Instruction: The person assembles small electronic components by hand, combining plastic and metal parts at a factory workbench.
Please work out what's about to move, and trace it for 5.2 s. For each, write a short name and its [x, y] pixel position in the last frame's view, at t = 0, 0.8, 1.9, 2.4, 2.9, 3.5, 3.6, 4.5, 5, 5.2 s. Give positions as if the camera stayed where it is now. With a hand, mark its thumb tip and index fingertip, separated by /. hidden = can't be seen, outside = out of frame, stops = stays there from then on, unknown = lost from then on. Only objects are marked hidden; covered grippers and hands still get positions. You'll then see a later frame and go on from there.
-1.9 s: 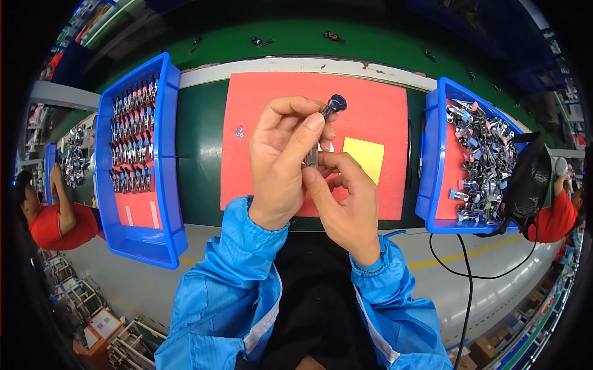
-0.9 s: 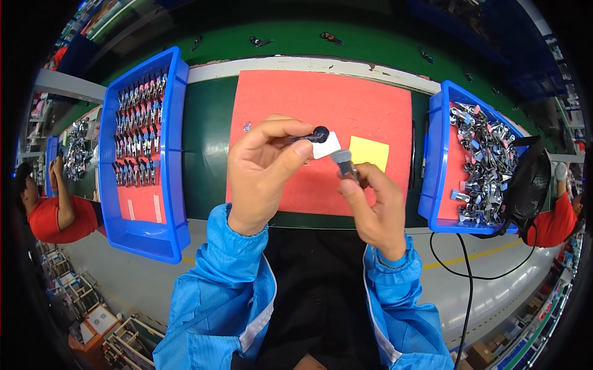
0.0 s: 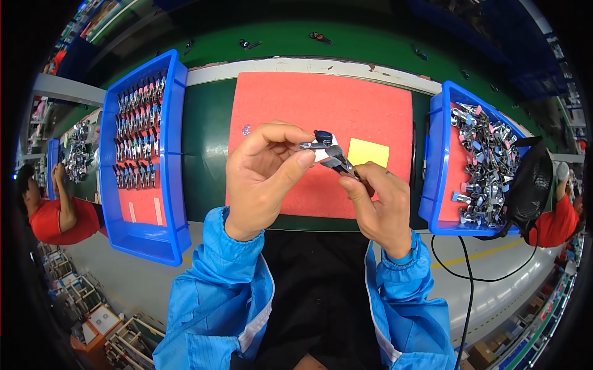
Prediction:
dark blue earbud: [320, 140] [306, 131] [327, 171] [323, 171] [327, 163] [327, 165] [326, 165] [348, 200] [345, 179] [352, 169]
metal spring clip with gray-blue tips: [340, 164] [338, 158] [346, 181] [346, 183] [349, 177] [347, 175] [347, 175] [362, 207] [357, 189] [345, 186]
left hand: [310, 158]/[305, 137] [295, 148]/[291, 130] [311, 185]/[317, 169] [311, 181]/[315, 166] [313, 170]/[315, 157] [313, 173]/[318, 161] [313, 173]/[318, 161] [334, 212]/[338, 204] [325, 205]/[325, 183] [324, 211]/[319, 183]
right hand: [340, 181]/[349, 179] [338, 172]/[348, 170] [342, 192]/[355, 187] [342, 197]/[353, 188] [351, 190]/[358, 180] [349, 188]/[357, 176] [347, 188]/[355, 175] [339, 212]/[347, 192] [338, 193]/[346, 182] [334, 189]/[343, 176]

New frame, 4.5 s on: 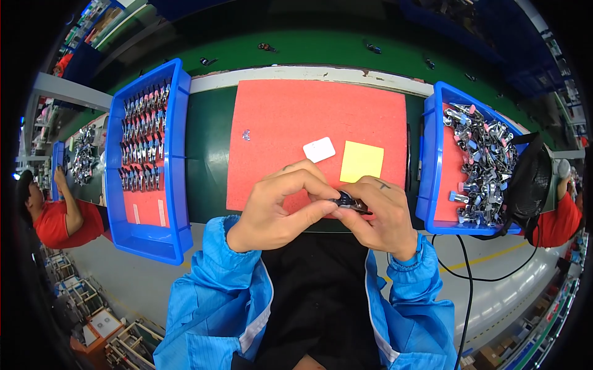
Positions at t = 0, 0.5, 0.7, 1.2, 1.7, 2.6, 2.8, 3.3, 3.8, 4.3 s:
dark blue earbud: [343, 199] [339, 180] [344, 170] [201, 167] [158, 169] hidden hidden hidden [165, 165] [165, 165]
metal spring clip with gray-blue tips: [357, 206] [351, 189] [337, 186] [194, 183] [154, 184] hidden hidden hidden [165, 180] [165, 180]
dark blue earbud: [267, 47] [267, 47] [267, 47] [267, 47] [267, 47] [267, 47] [282, 77] [320, 157] [290, 193] [247, 186]
left hand: [328, 210]/[331, 201] [320, 204]/[319, 183] [319, 210]/[313, 183] [208, 192]/[197, 175] [157, 194]/[152, 195] [222, 115]/[213, 107] [252, 54]/[245, 44] [316, 141]/[314, 137] [303, 194]/[298, 179] [278, 190]/[276, 176]
right hand: [334, 211]/[341, 192] [333, 192]/[341, 182] [329, 189]/[338, 176] [320, 187]/[321, 175] [361, 170]/[358, 172] [349, 178]/[348, 177] [344, 179]/[343, 179] [357, 174]/[357, 158] [328, 187]/[325, 171] [305, 176]/[299, 166]

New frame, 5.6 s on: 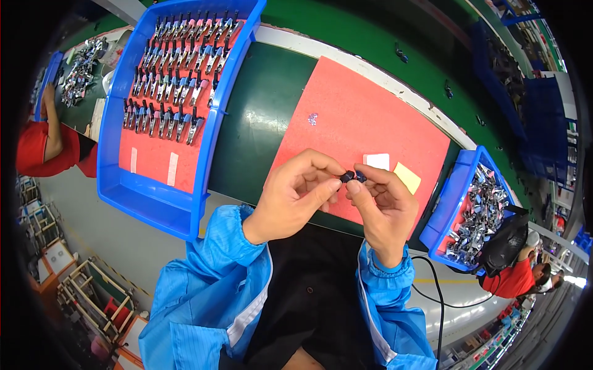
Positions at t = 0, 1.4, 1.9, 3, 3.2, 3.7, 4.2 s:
dark blue earbud: [352, 177] [360, 195] [355, 193] [388, 165] [383, 163] [387, 161] [395, 212]
left hand: [336, 189]/[339, 176] [354, 197]/[357, 190] [348, 198]/[350, 193] [366, 166]/[379, 159] [365, 164]/[369, 159] [371, 153]/[372, 150] [379, 198]/[377, 191]
right hand: [352, 186]/[357, 165] [371, 195]/[365, 183] [362, 196]/[355, 184] [435, 232]/[432, 219] [460, 231]/[460, 223] [450, 238]/[456, 229] [449, 234]/[454, 229]

